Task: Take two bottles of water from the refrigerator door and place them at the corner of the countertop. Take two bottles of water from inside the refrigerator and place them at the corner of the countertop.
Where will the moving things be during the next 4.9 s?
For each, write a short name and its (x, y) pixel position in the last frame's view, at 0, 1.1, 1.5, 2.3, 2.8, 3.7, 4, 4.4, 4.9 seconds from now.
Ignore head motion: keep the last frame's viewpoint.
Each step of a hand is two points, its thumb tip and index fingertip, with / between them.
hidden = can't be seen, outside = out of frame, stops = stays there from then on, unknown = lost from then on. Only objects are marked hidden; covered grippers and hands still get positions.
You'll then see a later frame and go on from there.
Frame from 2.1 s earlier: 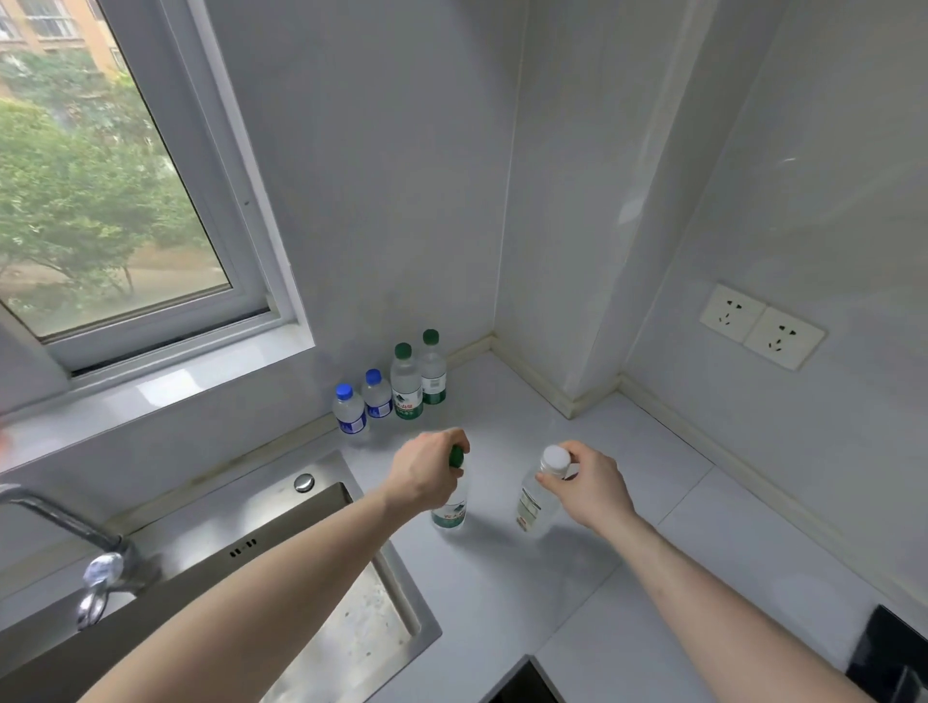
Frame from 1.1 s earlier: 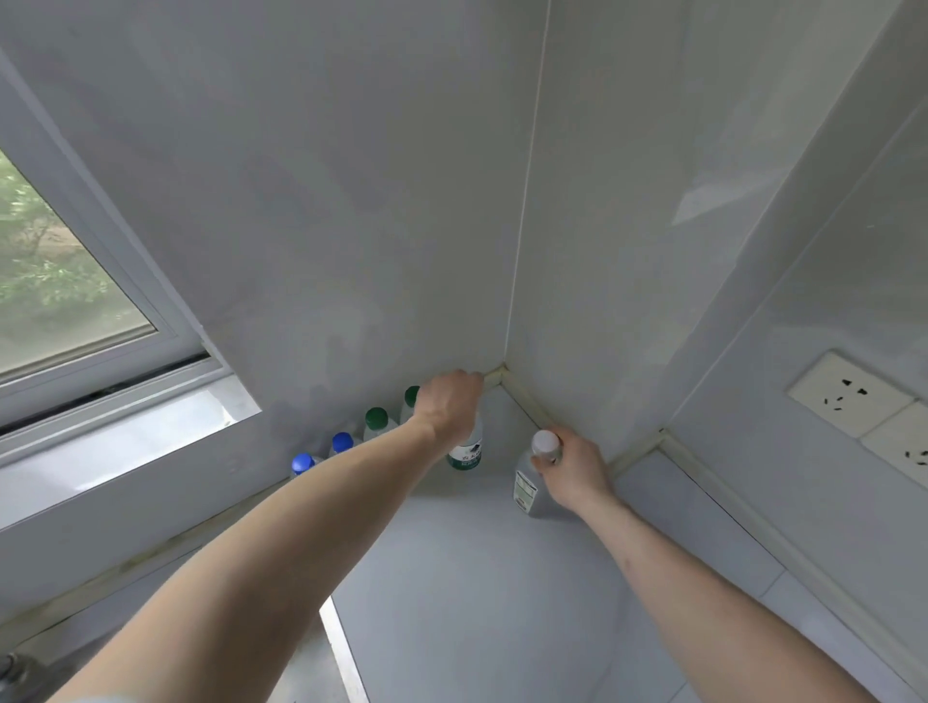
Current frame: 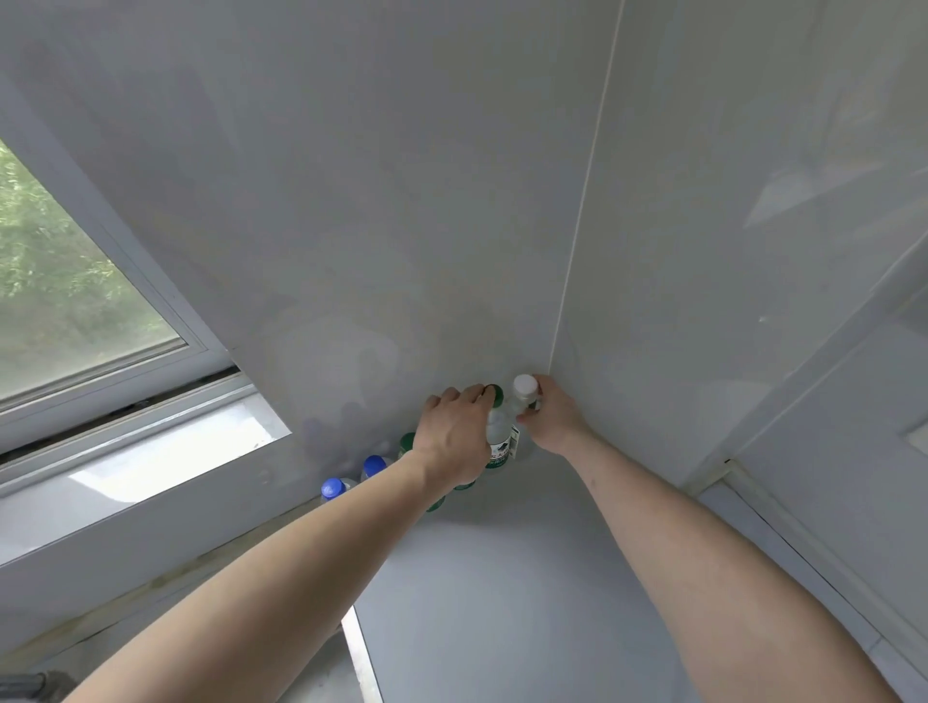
green-capped water bottle: (497, 429) (483, 461) (483, 461) hidden hidden hidden hidden hidden hidden
white-capped clear bottle: (522, 407) (517, 453) (517, 453) hidden hidden hidden hidden hidden hidden
left hand: (472, 437)/(489, 391) outside/(505, 695) outside unknown
right hand: (524, 415)/(524, 389) outside outside unknown

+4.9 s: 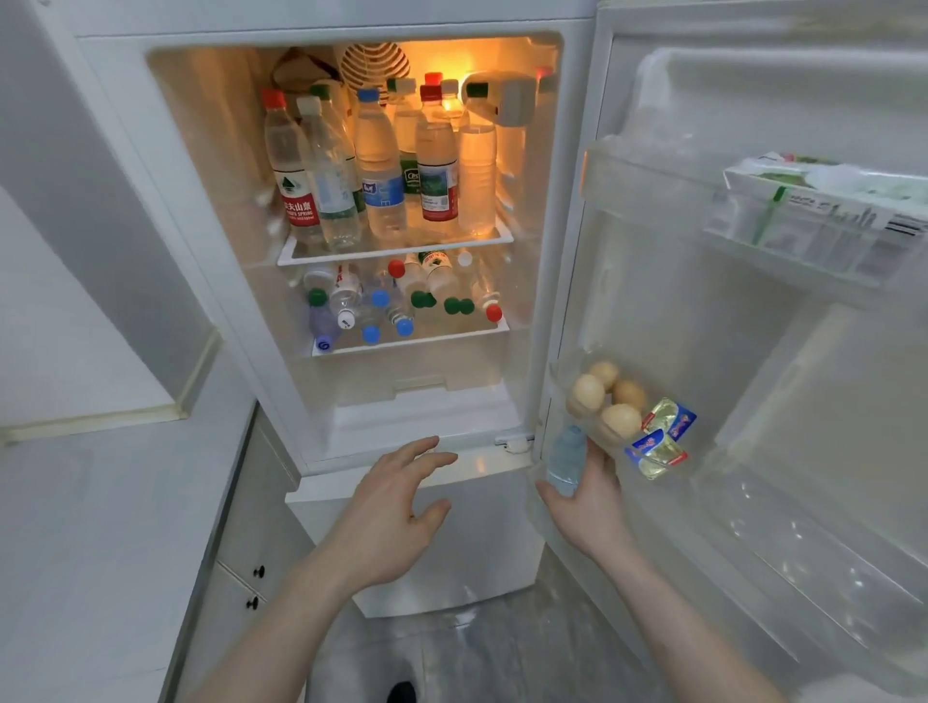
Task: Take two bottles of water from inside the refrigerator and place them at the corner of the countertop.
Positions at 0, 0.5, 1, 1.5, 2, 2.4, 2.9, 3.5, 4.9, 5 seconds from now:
pale blue water bottle with light blue cap: (566, 459) (551, 453) (536, 446) (468, 378) (452, 305) (436, 249) (422, 258) (426, 282) outside outside
pale blue water bottle with light blue cap: (329, 177) (329, 177) (329, 177) (329, 177) (329, 177) (330, 160) (333, 162) (314, 183) outside hidden
left hand: (445, 496)/(455, 450) (433, 450)/(446, 412) (418, 392)/(434, 361) (364, 286)/(379, 253) (357, 218)/(342, 165) (352, 175)/(286, 137) (347, 182)/(294, 155) (329, 197)/(270, 136) unknown
right hand: (540, 485)/(569, 447) (530, 466)/(552, 433) (507, 449)/(523, 412) (434, 372)/(453, 329) (420, 278)/(439, 244) (396, 218)/(416, 180) (382, 230)/(398, 183) (392, 256)/(408, 208) outside outside

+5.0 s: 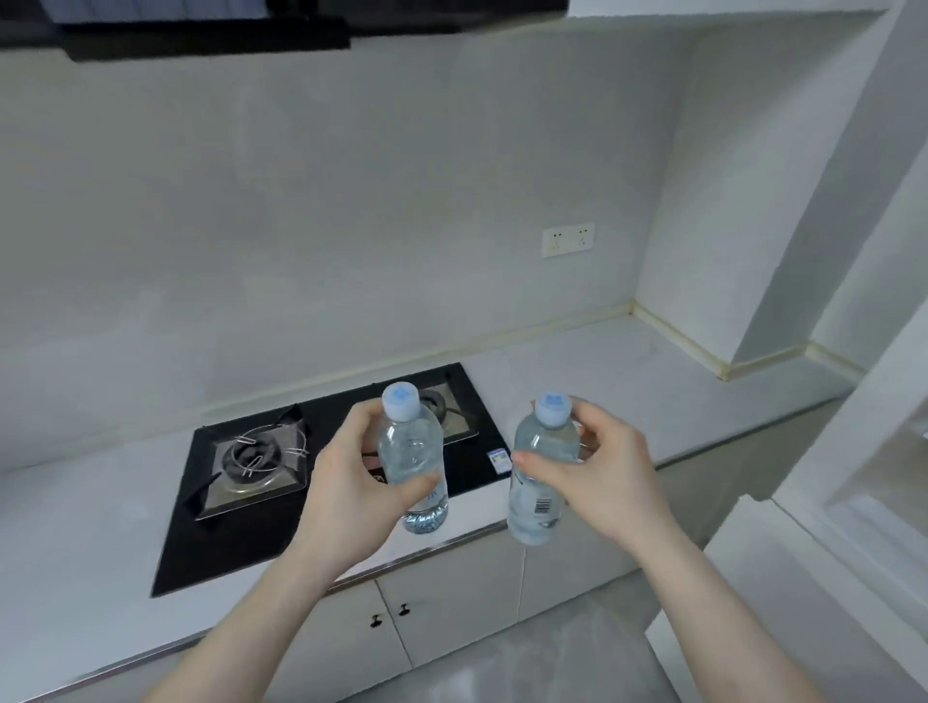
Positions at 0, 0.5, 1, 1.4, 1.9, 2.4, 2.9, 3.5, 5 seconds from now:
pale blue water bottle with light blue cap: (542, 470) (200, 535) outside outside outside outside outside outside outside
pale blue water bottle with light blue cap: (413, 458) (33, 595) outside outside outside outside outside outside outside
left hand: (434, 477)/(409, 414) (49, 607)/outside outside outside outside outside outside outside outside
right hand: (517, 459)/(533, 410) (144, 540)/(160, 480) outside outside outside outside outside outside outside

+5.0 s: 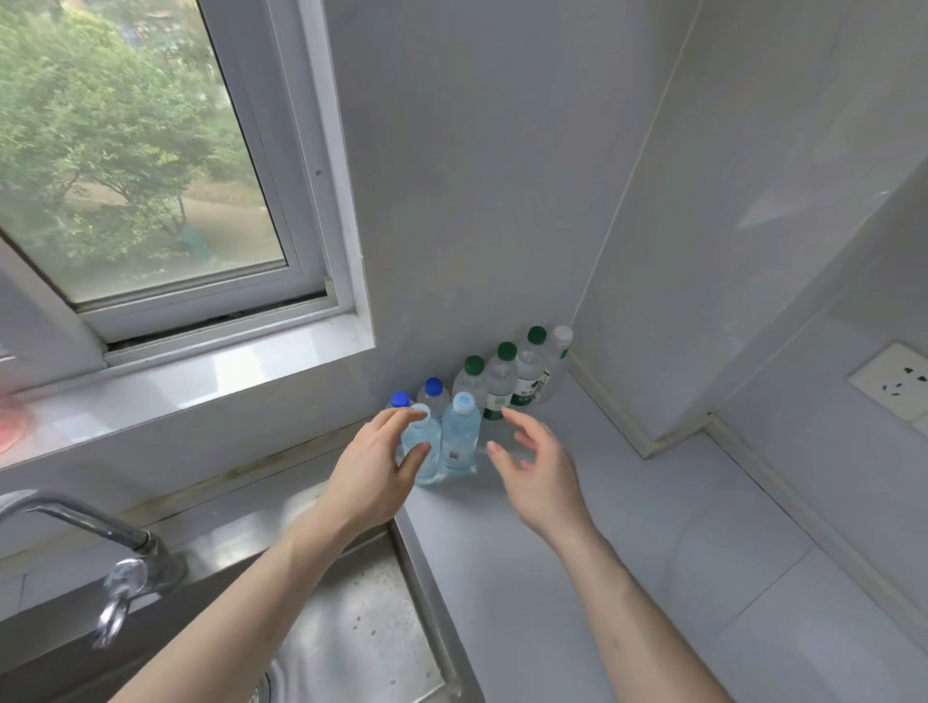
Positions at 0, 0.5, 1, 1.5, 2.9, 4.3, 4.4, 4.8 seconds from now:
left hand: (423, 442)/(423, 416) (497, 556)/(500, 523) outside unknown
right hand: (491, 445)/(502, 410) (601, 584)/(611, 521) outside unknown

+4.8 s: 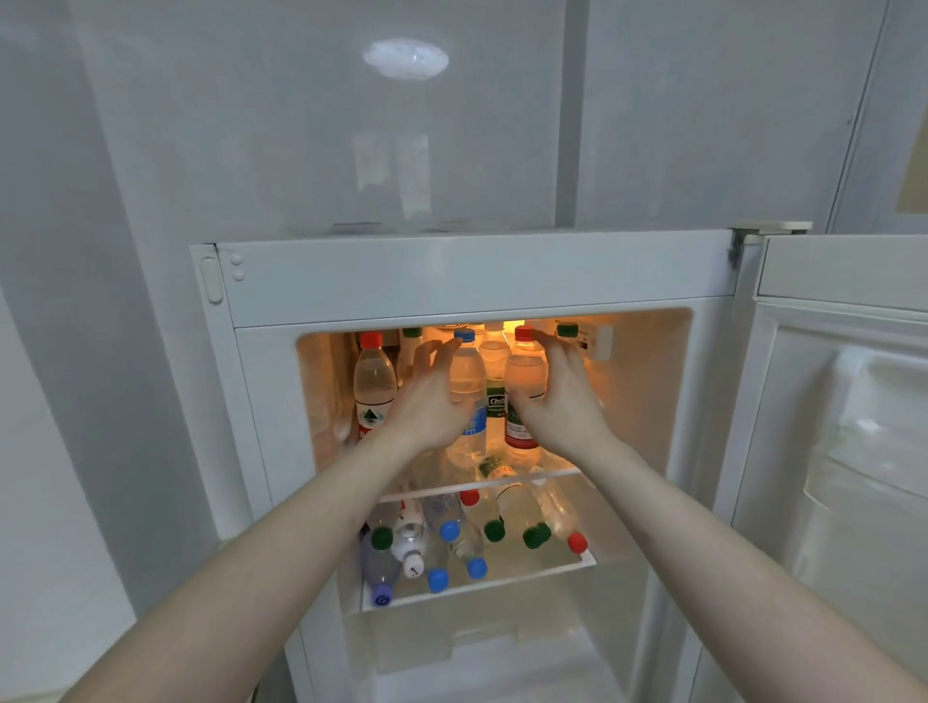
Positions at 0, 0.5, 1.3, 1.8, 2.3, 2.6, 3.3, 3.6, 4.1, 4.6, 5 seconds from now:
blue-capped water bottle with blue label: (465, 399) (465, 400) (467, 411) (421, 480) outside outside hidden hidden hidden hidden hidden
red-capped water bottle with green and red label: (525, 394) (521, 395) (521, 406) (520, 468) outside outside outside hidden hidden hidden hidden
left hand: (477, 398)/(464, 340) (481, 385)/(469, 328) (484, 406)/(464, 372) (437, 467)/(415, 423) outside/(243, 692) outside unknown
right hand: (512, 389)/(530, 331) (512, 382)/(522, 321) (507, 385)/(519, 371) (512, 427)/(517, 409) (361, 672)/(357, 650) outside unknown

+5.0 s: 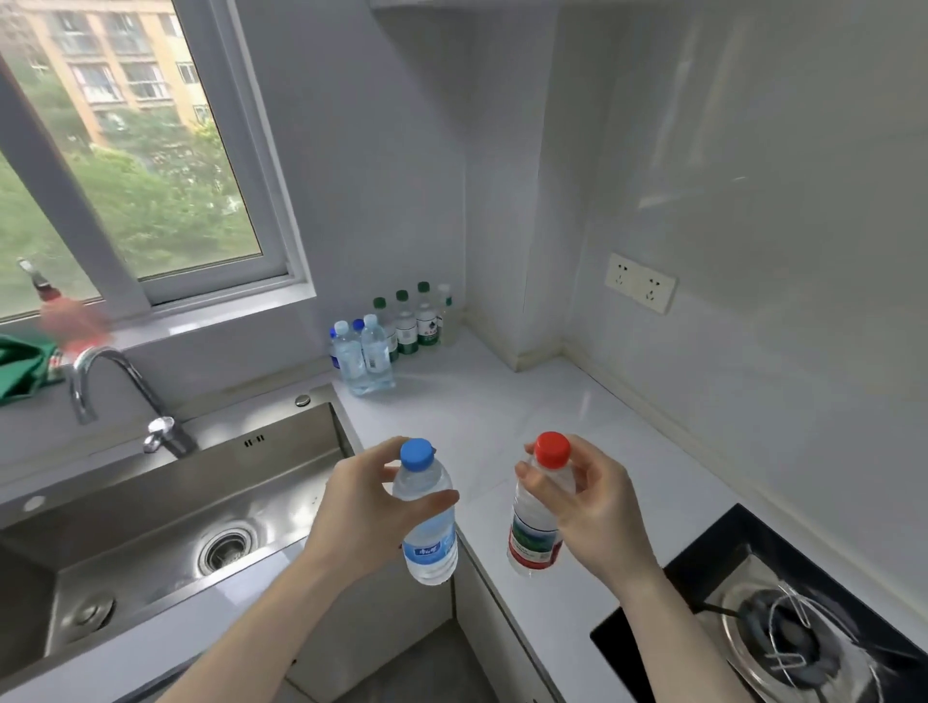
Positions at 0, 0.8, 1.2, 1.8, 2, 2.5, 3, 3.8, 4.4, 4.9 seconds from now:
blue-capped water bottle with blue label: (425, 513) (440, 409) (426, 394) (412, 371) (410, 362) (399, 344) (400, 338) (398, 329) (391, 334) (391, 334)
red-capped water bottle with green and red label: (541, 504) (527, 405) (495, 387) (458, 373) (453, 372) (435, 349) (425, 335) (417, 323) stops
left hand: (452, 496)/(434, 459) (461, 387)/(446, 369) (444, 371)/(432, 366) (422, 351)/(414, 347) (420, 339)/(409, 333) (399, 323)/(396, 315) (396, 315)/(397, 312) (380, 323)/(393, 306) (387, 365)/(396, 343) (532, 409)/(555, 383)
right hand: (521, 468)/(529, 458) (509, 373)/(515, 369) (481, 365)/(487, 362) (451, 357)/(455, 351) (445, 355)/(450, 351) (429, 334)/(432, 328) (418, 317)/(422, 315) (409, 315)/(420, 299) (446, 351)/(447, 323) (573, 429)/(594, 392)

